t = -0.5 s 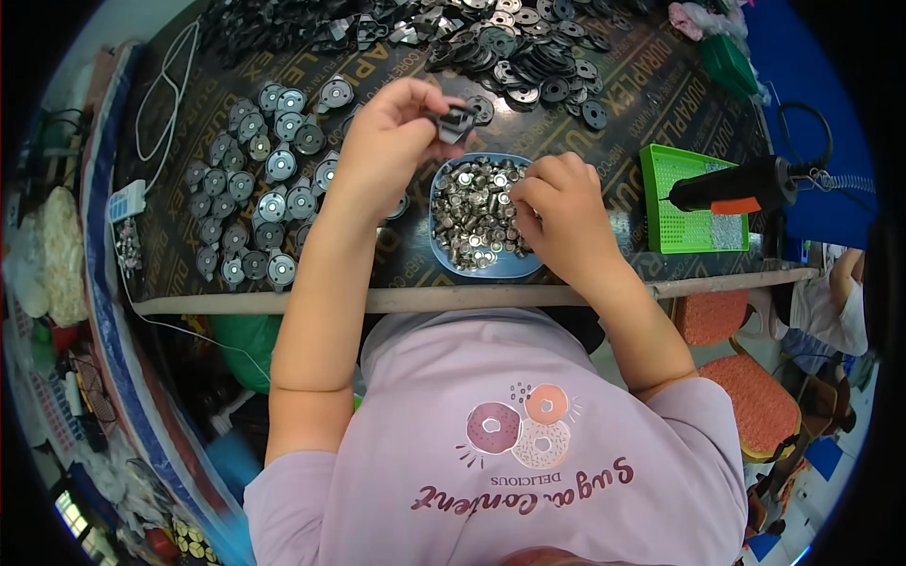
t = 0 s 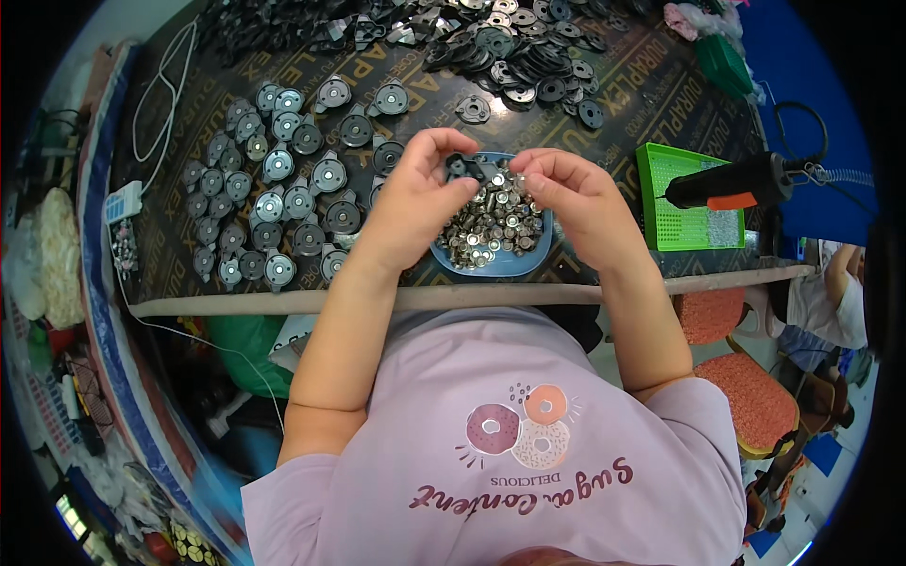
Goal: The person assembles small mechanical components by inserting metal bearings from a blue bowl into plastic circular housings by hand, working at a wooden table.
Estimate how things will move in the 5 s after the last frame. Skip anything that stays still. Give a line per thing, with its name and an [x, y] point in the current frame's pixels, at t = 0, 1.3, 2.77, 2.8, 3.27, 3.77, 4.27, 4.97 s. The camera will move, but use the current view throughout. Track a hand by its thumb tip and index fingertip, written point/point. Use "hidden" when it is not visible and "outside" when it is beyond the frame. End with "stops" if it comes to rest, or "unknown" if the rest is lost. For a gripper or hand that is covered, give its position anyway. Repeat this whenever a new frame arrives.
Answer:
black plastic housing: [462, 168] [491, 156] [445, 181] [444, 182] [441, 177] [439, 175] [449, 178] [449, 181]
round black disc cover: [474, 109] [474, 109] [476, 115] [477, 115] [474, 112] [459, 164] [461, 176] [459, 185]
small metal bearing: [518, 180] [498, 156] [445, 179] [444, 179] [440, 176] hidden hidden hidden
left hand: [476, 179]/[475, 145] [485, 166]/[487, 130] [441, 176]/[439, 144] [440, 176]/[438, 144] [432, 185]/[435, 140] [434, 195]/[438, 138] [448, 194]/[455, 140] [462, 197]/[459, 153]
right hand: [528, 181]/[521, 185] [508, 158]/[512, 152] [484, 126]/[473, 95] [484, 126]/[472, 96] [495, 127]/[481, 116] [490, 176]/[469, 150] [482, 202]/[470, 172] [476, 210]/[475, 192]

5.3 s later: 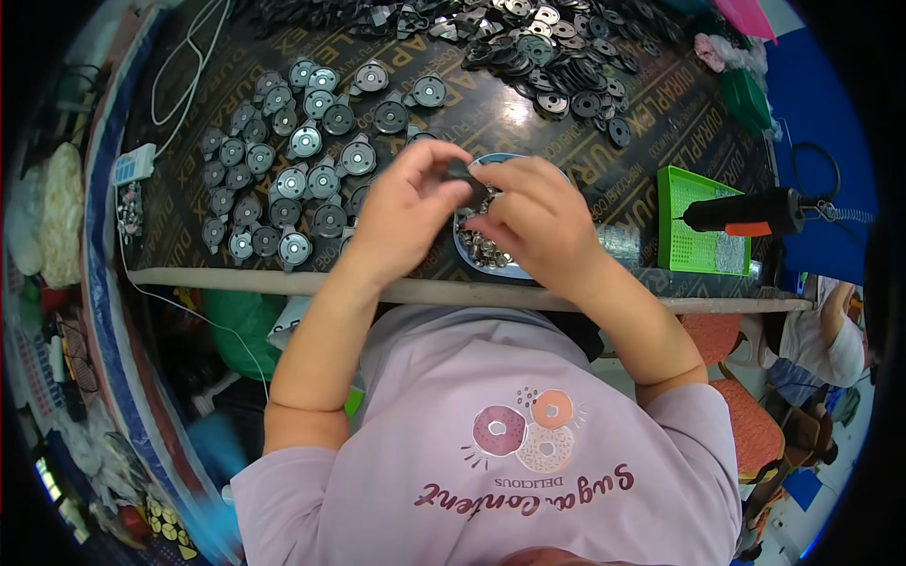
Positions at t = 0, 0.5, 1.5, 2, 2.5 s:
black plastic housing: [462, 181] [464, 125] [457, 129] [457, 129] hidden
round black disc cover: [469, 185] [464, 125] [458, 128] [458, 128] hidden
small metal bearing: hidden hidden [543, 172] [559, 167] [551, 148]
black plastic housing: hidden hidden hidden [458, 56] [541, 132]
left hand: [459, 183]/[460, 156] [468, 114]/[464, 91] [539, 176]/[535, 174] [459, 67]/[453, 54] [521, 154]/[537, 139]
right hand: [482, 223]/[502, 207] [526, 209]/[521, 194] [553, 179]/[552, 168] [570, 170]/[562, 171] [565, 147]/[554, 145]

